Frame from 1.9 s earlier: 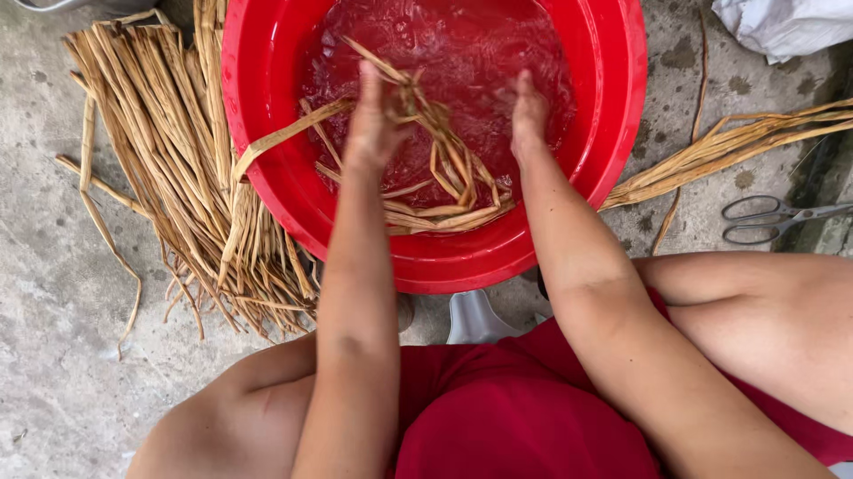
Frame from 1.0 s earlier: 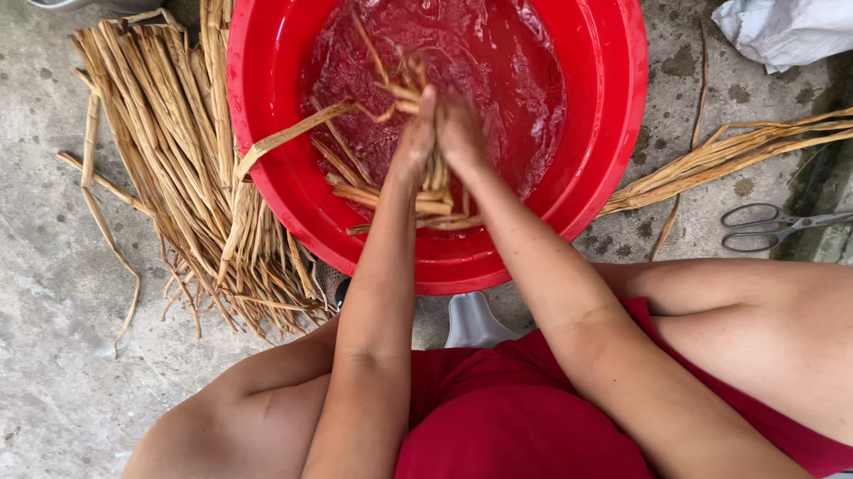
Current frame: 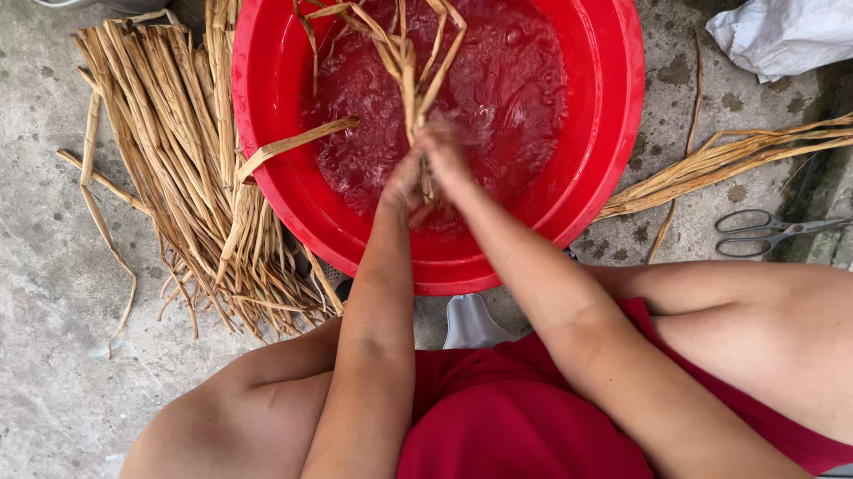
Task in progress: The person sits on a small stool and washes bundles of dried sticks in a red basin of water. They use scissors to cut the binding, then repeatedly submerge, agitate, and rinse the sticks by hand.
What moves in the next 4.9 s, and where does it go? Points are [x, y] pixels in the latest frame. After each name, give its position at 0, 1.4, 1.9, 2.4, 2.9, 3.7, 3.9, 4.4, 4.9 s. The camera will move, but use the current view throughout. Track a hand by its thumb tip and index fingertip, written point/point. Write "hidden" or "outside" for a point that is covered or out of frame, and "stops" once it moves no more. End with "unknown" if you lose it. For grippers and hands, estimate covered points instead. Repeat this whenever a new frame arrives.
bundle of dried stalks: [413, 100] [409, 95] [399, 103] [404, 109] [426, 106] [440, 111] [437, 113] [429, 103] [425, 107]
left hand: [423, 125]/[442, 128] [400, 122]/[428, 101] [403, 124]/[418, 139] [440, 149]/[419, 149] [440, 162]/[412, 153] [447, 180]/[413, 166] [448, 198]/[411, 173] [443, 154]/[405, 160] [447, 161]/[408, 168]
right hand: [420, 114]/[419, 111] [391, 144]/[389, 135] [415, 147]/[408, 148] [426, 151]/[437, 136] [450, 161]/[457, 149] [442, 176]/[456, 161] [438, 179]/[462, 161] [429, 171]/[444, 166] [432, 173]/[443, 167]

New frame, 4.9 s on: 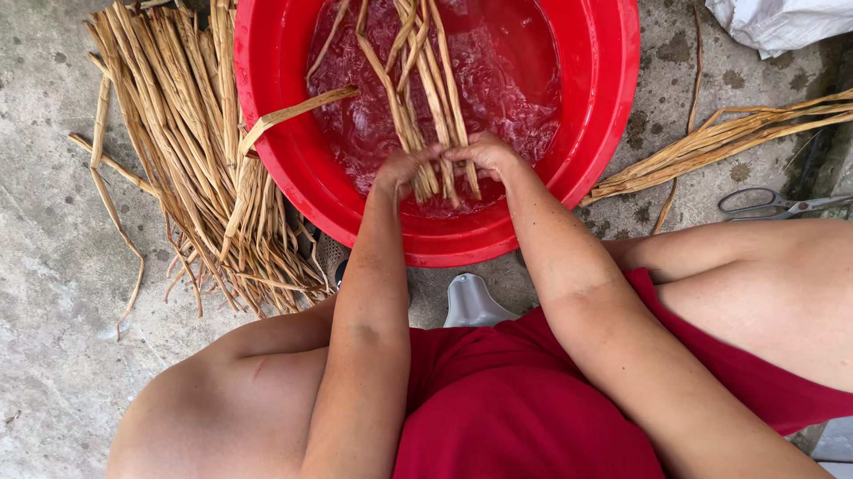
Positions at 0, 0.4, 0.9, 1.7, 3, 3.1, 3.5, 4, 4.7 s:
bundle of dried stalks: [424, 87] [425, 88] [409, 83] [431, 75] [342, 66] [346, 63] [442, 159] [325, 51] [301, 3]
left hand: [445, 141]/[408, 151] [450, 139]/[398, 145] [435, 139]/[420, 136] [456, 140]/[455, 133] [305, 132]/[302, 172] [337, 149]/[326, 183] [409, 234]/[379, 243] [335, 140]/[330, 160] [294, 120]/[299, 130]
right hand: [431, 151]/[442, 147] [430, 170]/[438, 156] [444, 143]/[455, 145] [432, 114]/[425, 140] [321, 94]/[321, 90] [307, 107]/[309, 104] [499, 38]/[483, 36] [320, 94]/[305, 86] [481, 24]/[461, 39]

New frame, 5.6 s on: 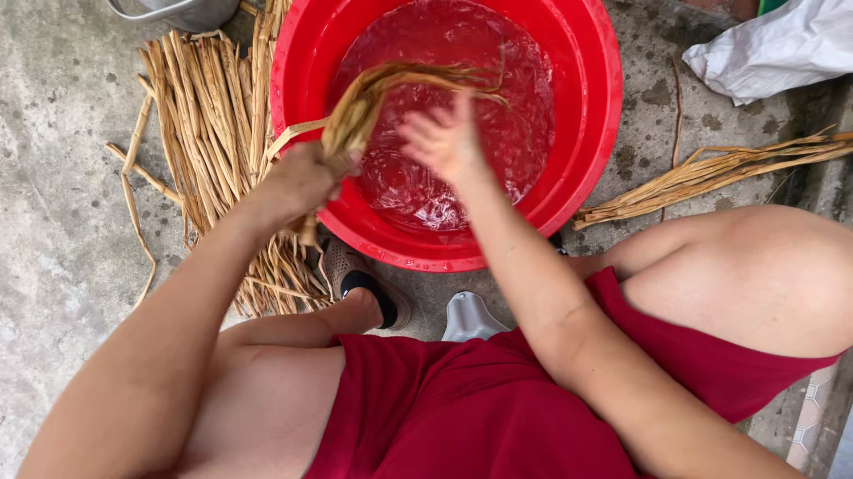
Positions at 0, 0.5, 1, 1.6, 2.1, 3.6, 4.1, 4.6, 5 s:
bundle of dried stalks: [369, 88] [413, 59] [417, 91] [434, 119] [330, 50] outside outside [711, 185] [693, 187]
left hand: [365, 170]/[351, 192] [401, 163]/[389, 163] [418, 195]/[410, 192] [440, 204]/[429, 202] [298, 117]/[280, 143] outside outside [756, 104]/[770, 45] [406, 88]/[399, 44]
right hand: [469, 91]/[438, 111] [510, 85]/[499, 90] [398, 167]/[415, 164] [430, 143]/[426, 144] [479, 0]/[477, 44] [443, 54]/[472, 29] [701, 120]/[719, 93] [631, 207]/[619, 209] [616, 199]/[604, 216]

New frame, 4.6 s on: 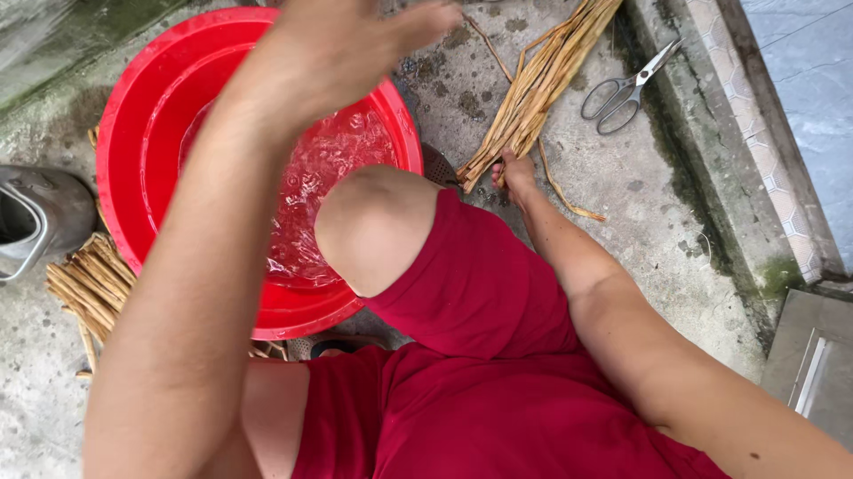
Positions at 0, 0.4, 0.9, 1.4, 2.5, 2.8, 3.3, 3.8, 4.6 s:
bundle of dried stalks: [549, 73] [538, 84] [497, 100] stops
bundle of dried stalks: hidden hidden hidden hidden [137, 324] [95, 336] outside [243, 202] [291, 204]
single bent flat dried stalk: [185, 261] [185, 261] [185, 261] [178, 262] [158, 261] hidden hidden hidden hidden
left hand: [400, 45]/outside [195, 202]/[174, 170] [10, 302]/outside [200, 312]/[166, 288] [199, 335]/[164, 345] [151, 387]/[132, 377] outside [187, 205]/[149, 183] [306, 213]/[305, 238]
right hand: [506, 134]/[500, 142] [489, 137]/[496, 155] [481, 64]/[487, 84] [109, 111]/[123, 110] [233, 155]/[222, 137] [249, 145]/[232, 128] [266, 123]/[255, 107] [282, 73]/[298, 68] [329, 165]/[344, 178]

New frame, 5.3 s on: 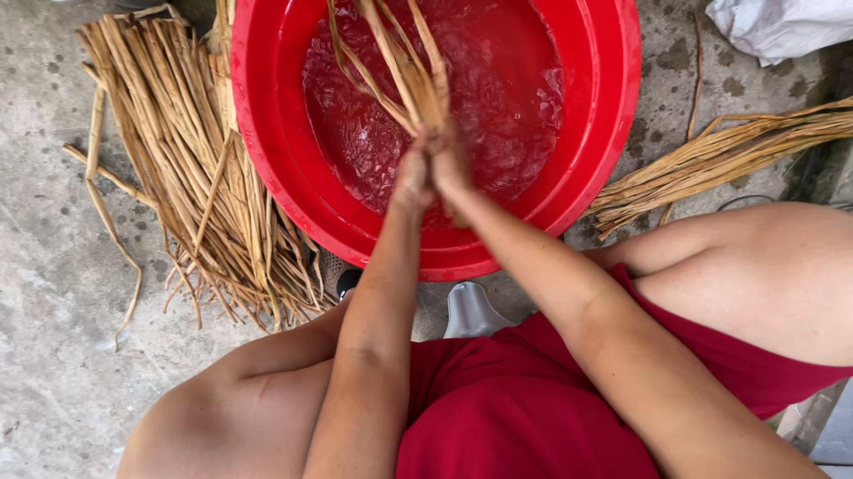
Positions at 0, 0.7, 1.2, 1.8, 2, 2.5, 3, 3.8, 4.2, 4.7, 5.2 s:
bundle of dried stalks: [420, 93] [373, 97] [423, 109] [419, 79] [370, 91] [424, 97] [473, 102] [389, 123] [451, 137] [402, 170] [399, 181]
left hand: [414, 111]/[436, 118] [389, 112]/[407, 118] [393, 97]/[391, 112] [403, 91]/[427, 102] [375, 96]/[401, 103] [433, 119]/[425, 127] [440, 126]/[449, 134] [388, 90]/[415, 77] [476, 148]/[473, 147] [380, 115]/[415, 82] [399, 108]/[430, 96]
right hand: [420, 120]/[407, 118] [377, 139]/[372, 112] [481, 74]/[477, 84] [405, 85]/[400, 93] [367, 113]/[367, 85] [437, 56]/[434, 71] [453, 114]/[458, 112] [381, 110]/[378, 73] [485, 66]/[468, 88] [382, 110]/[388, 86] [383, 116]/[386, 93]

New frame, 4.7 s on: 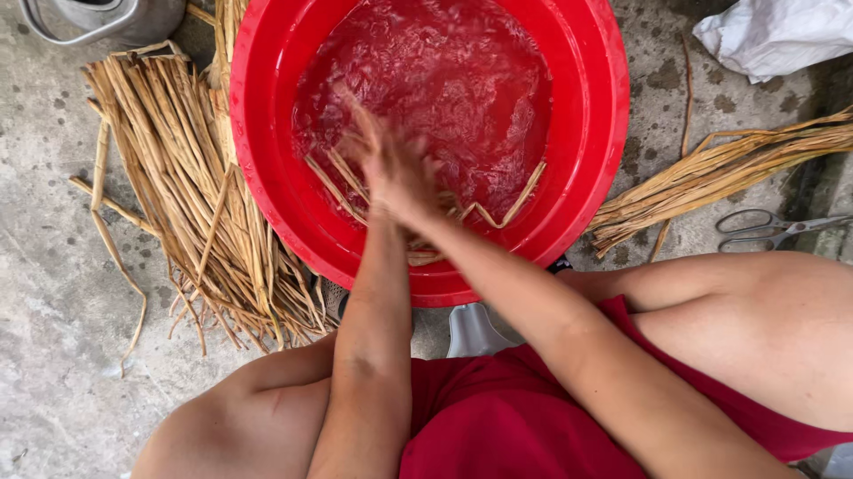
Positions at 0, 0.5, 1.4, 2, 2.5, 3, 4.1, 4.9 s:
bundle of dried stalks: [400, 193] [397, 203] [425, 170] [425, 147] [448, 160] [447, 139] [442, 76] [425, 105]
left hand: [377, 142]/[410, 109] [395, 133]/[425, 119] [351, 95]/[374, 111] [423, 114]/[449, 106] [462, 171]/[441, 151] [385, 149]/[392, 140] [357, 137]/[346, 152] [414, 201]/[401, 163]
right hand: [378, 137]/[384, 113] [380, 141]/[382, 119] [499, 80]/[487, 114] [414, 102]/[409, 90] [455, 107]/[439, 129] [441, 81]/[433, 86] outside [401, 140]/[402, 135]

